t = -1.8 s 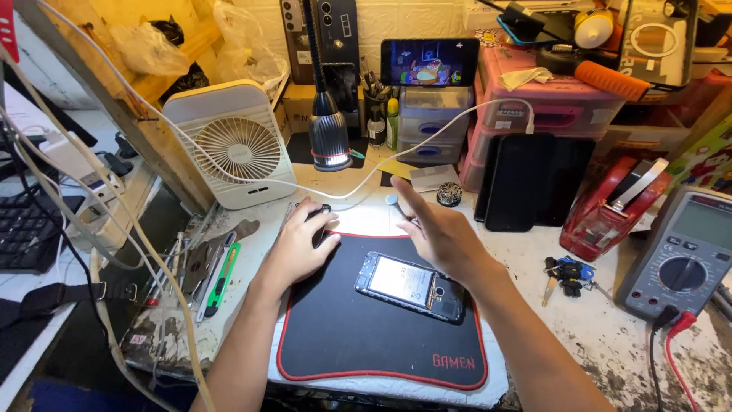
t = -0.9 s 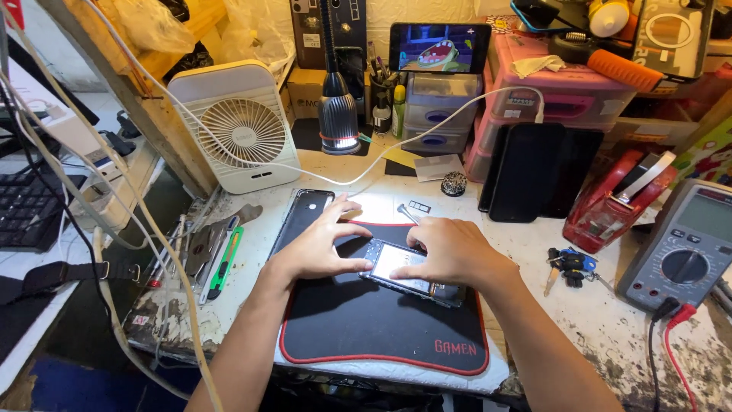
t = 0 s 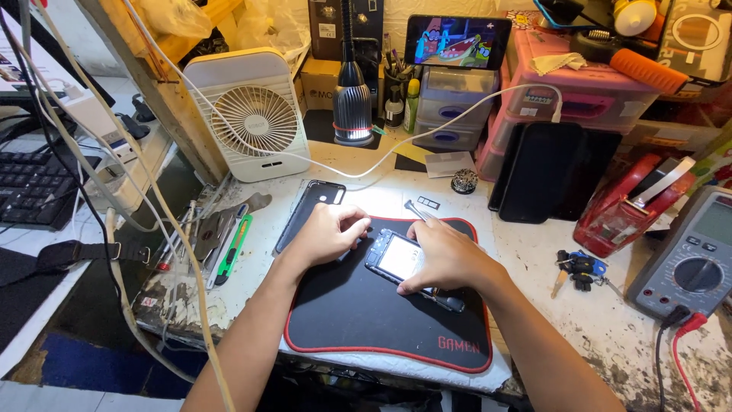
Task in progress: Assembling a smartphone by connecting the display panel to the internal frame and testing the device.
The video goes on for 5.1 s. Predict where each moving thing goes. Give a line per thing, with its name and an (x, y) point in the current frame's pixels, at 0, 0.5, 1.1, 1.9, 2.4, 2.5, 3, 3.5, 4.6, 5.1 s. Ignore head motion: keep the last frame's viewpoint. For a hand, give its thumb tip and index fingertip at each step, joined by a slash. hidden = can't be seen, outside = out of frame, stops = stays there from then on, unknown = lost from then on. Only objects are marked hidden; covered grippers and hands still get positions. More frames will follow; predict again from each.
smartphone body with display: (407, 264) (403, 262) (402, 261) (384, 280) (362, 269) (361, 270) (355, 268) (371, 272) (389, 273) (391, 271)
thin flat metal pry strip: hidden (460, 234) (460, 234) (460, 234) (460, 234) (460, 234) (460, 234) (460, 234) hidden (450, 217)
left hand: (364, 221)/(371, 226) (372, 228)/(375, 231) (372, 234)/(373, 232) (373, 251)/(378, 251) (362, 240)/(349, 252) (360, 242)/(340, 252) (346, 232)/(339, 253) (369, 250)/(346, 274) (365, 239)/(358, 247) (368, 240)/(363, 249)
right hand: (399, 292)/(411, 238) (394, 292)/(402, 234) (394, 293)/(398, 234) (380, 282)/(376, 241) (392, 308)/(380, 239) (389, 298)/(379, 241) (394, 277)/(384, 232) (403, 249)/(394, 220) (429, 230)/(429, 215) (443, 225)/(448, 231)

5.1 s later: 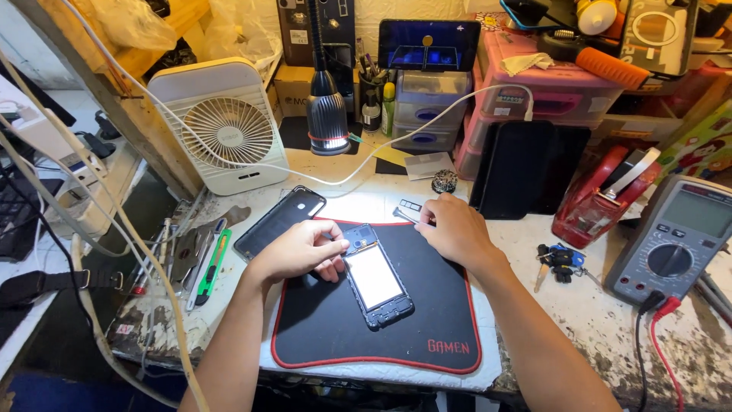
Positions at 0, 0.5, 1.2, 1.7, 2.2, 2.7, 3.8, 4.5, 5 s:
smartphone body with display: (373, 276) (375, 275) (372, 274) (365, 267) (393, 257) (399, 239) (375, 231) (360, 236) (358, 238)
black phone back cover: (279, 221) (279, 221) (291, 214) (304, 235) (319, 236) (338, 249) (340, 241) stops
thin flat metal pry strip: (428, 217) (488, 252) (489, 267) (490, 278) stops
left hand: (347, 245)/(344, 255) (346, 244)/(345, 255) (279, 206)/(269, 211) (306, 221)/(284, 210) (322, 216)/(328, 211) (340, 226)/(349, 206) (325, 207)/(339, 186) (333, 205)/(336, 180) (342, 209)/(340, 179)
right hand: (422, 226)/(427, 231) (441, 228)/(446, 225) (383, 236)/(397, 225) (358, 294)/(364, 213) (379, 281)/(404, 234) (397, 243)/(409, 217) (379, 254)/(372, 209) (362, 260)/(355, 197) (363, 264)/(358, 207)

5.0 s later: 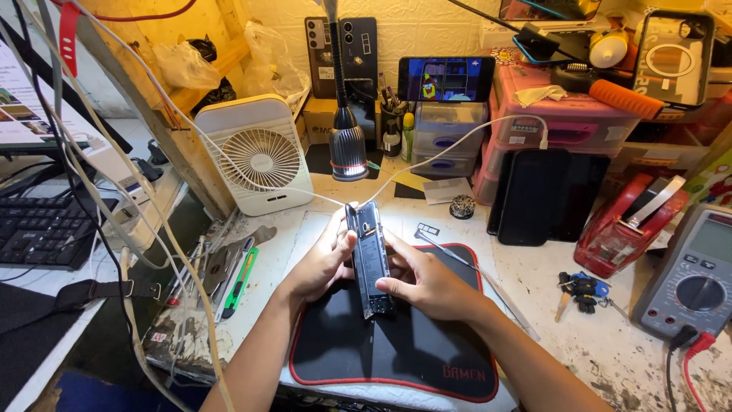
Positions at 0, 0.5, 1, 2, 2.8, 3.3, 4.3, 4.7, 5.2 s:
smartphone body with display: (374, 259) (371, 257) (366, 255) (332, 244) (325, 241) (328, 243) (351, 270) (356, 288) (354, 296)
left hand: (359, 230)/(359, 202) (370, 243)/(356, 201) (371, 245)/(352, 200) (325, 210)/(340, 208) (326, 207)/(325, 208) (324, 207)/(326, 213) (366, 236)/(365, 238) (380, 250)/(381, 254) (370, 249)/(372, 251)
right hand: (377, 283)/(375, 228) (374, 291)/(375, 237) (367, 290)/(369, 234) (347, 289)/(367, 292) (349, 282)/(359, 311) (354, 282)/(363, 306) (374, 263)/(393, 291) (391, 237)/(407, 272) (385, 250)/(393, 276)

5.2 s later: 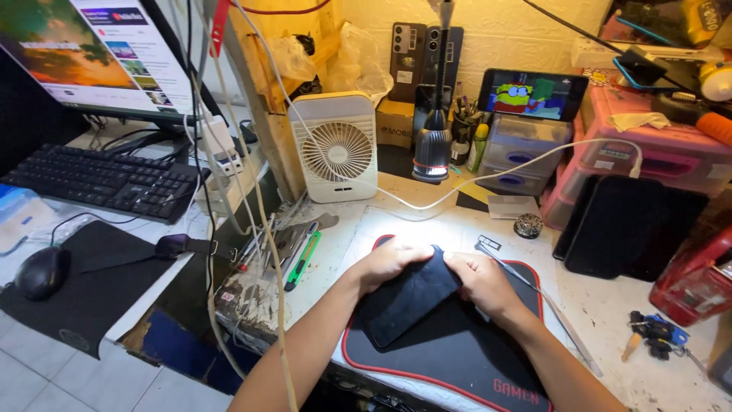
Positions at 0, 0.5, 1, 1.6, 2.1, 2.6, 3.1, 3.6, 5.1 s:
smartphone body with display: (407, 298) (416, 288) (435, 257) (436, 259) (446, 238) (441, 255) (439, 257) (438, 256) (429, 251)
left hand: (430, 254)/(431, 257) (423, 253)/(416, 265) (402, 229)/(409, 240) (405, 223)/(415, 237) (409, 223)/(416, 212) (430, 257)/(432, 243) (430, 259)/(431, 245) (432, 257)/(428, 241) (435, 262)/(435, 251)
right hand: (446, 258)/(451, 286) (449, 253)/(463, 280) (485, 238)/(490, 270) (475, 238)/(457, 259) (481, 236)/(472, 245) (454, 262)/(452, 249) (451, 263)/(446, 255) (452, 263)/(446, 256) (435, 259)/(440, 250)

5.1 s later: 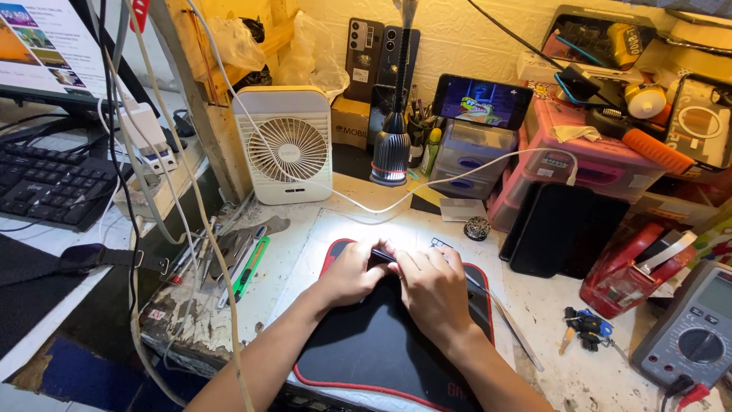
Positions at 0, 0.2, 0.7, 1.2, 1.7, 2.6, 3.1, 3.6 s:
smartphone body with display: (387, 256) (389, 254) (399, 236) (412, 261) (393, 267) (382, 252) (386, 251) (387, 243)
left hand: (392, 267)/(393, 256) (391, 262)/(395, 255) (369, 233)/(367, 224) (390, 264)/(397, 256) (398, 271)/(407, 263) (392, 263)/(394, 253) (386, 260)/(384, 255) (383, 250)/(384, 240)
right hand: (392, 265)/(397, 254) (395, 262)/(398, 247) (439, 253)/(426, 245) (429, 271)/(419, 258) (406, 276)/(406, 259) (405, 266)/(404, 249) (407, 263)/(406, 252) (414, 260)/(407, 253)

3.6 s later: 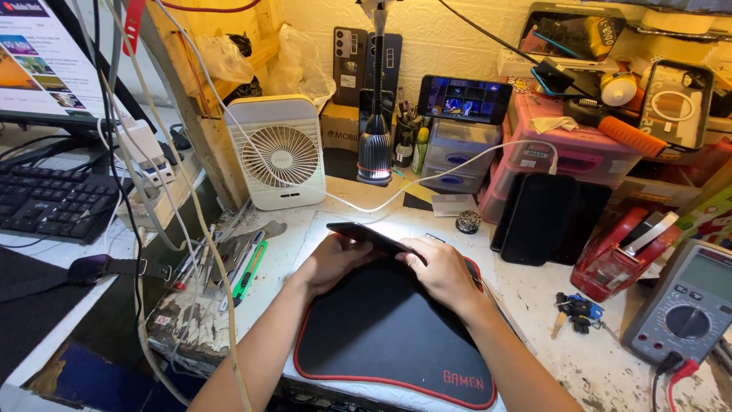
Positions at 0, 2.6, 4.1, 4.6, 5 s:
smartphone body with display: (377, 240) (384, 233) (407, 243) (391, 226) (392, 231)
right hand: (405, 256)/(398, 250) (401, 241)/(396, 241) (404, 250)/(403, 233) (423, 238)/(419, 212) (424, 237)/(417, 221)

